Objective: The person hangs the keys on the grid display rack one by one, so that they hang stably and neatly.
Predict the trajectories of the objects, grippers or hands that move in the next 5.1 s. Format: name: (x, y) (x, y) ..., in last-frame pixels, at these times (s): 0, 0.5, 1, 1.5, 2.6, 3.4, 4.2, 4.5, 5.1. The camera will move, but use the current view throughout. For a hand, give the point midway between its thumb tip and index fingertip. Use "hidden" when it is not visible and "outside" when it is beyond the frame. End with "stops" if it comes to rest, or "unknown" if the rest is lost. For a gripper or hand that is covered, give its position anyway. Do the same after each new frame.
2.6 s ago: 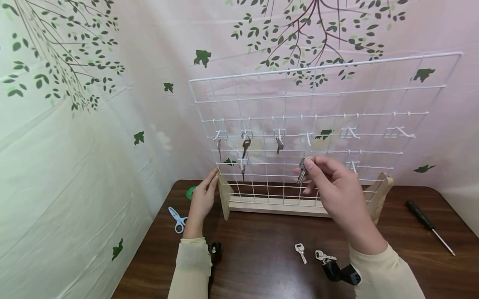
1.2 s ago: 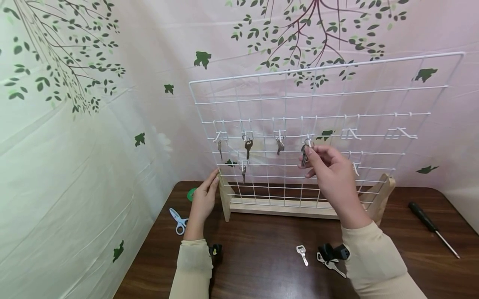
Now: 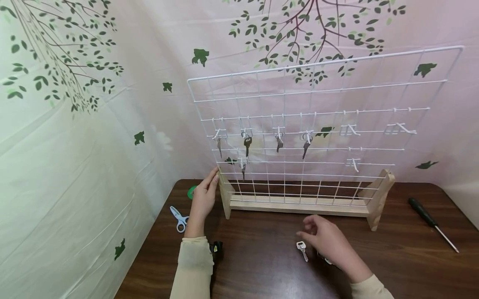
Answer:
silver square-headed key: (302, 249) (302, 248) (301, 247) (300, 247) (304, 217) (349, 157) (357, 143) (352, 144) (348, 144)
right hand: (305, 230) (306, 251) (305, 250) (307, 250) (308, 212) (362, 151) (368, 138) (363, 141) (356, 145)

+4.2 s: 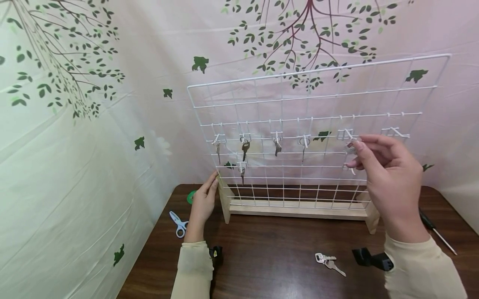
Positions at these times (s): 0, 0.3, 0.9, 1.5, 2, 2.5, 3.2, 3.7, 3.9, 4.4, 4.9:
silver square-headed key: (323, 257) (323, 257) (323, 257) (323, 257) (323, 257) (320, 254) (322, 254) (324, 258) (324, 256) (322, 250) (326, 233)
right hand: (363, 141) (358, 144) (351, 148) (363, 174) (318, 239) (323, 259) (325, 260) (329, 255) (329, 253) (325, 247) (330, 229)

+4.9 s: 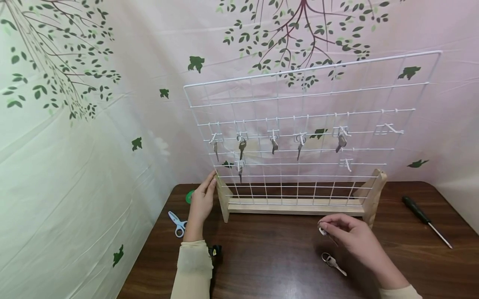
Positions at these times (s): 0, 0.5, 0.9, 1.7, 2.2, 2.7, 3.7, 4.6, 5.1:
silver square-headed key: (323, 229) (349, 203) (353, 181) (348, 174) (345, 170) stops
right hand: (327, 225) (353, 190) (361, 169) (358, 165) (364, 174) (347, 208) (330, 257) (332, 261) (335, 267)

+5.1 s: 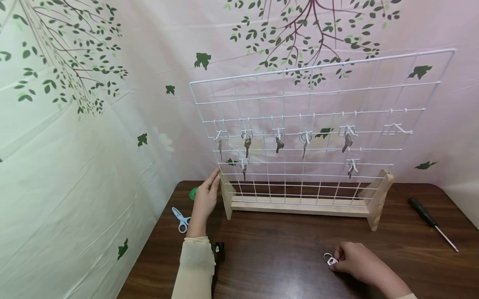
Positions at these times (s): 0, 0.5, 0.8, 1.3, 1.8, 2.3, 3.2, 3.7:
silver key with ring: (332, 262) (333, 264) (331, 262) (326, 258) (320, 247) (335, 223) (408, 164) (405, 156)
right hand: (339, 268) (338, 268) (338, 270) (332, 267) (323, 248) (335, 219) (415, 154) (412, 145)

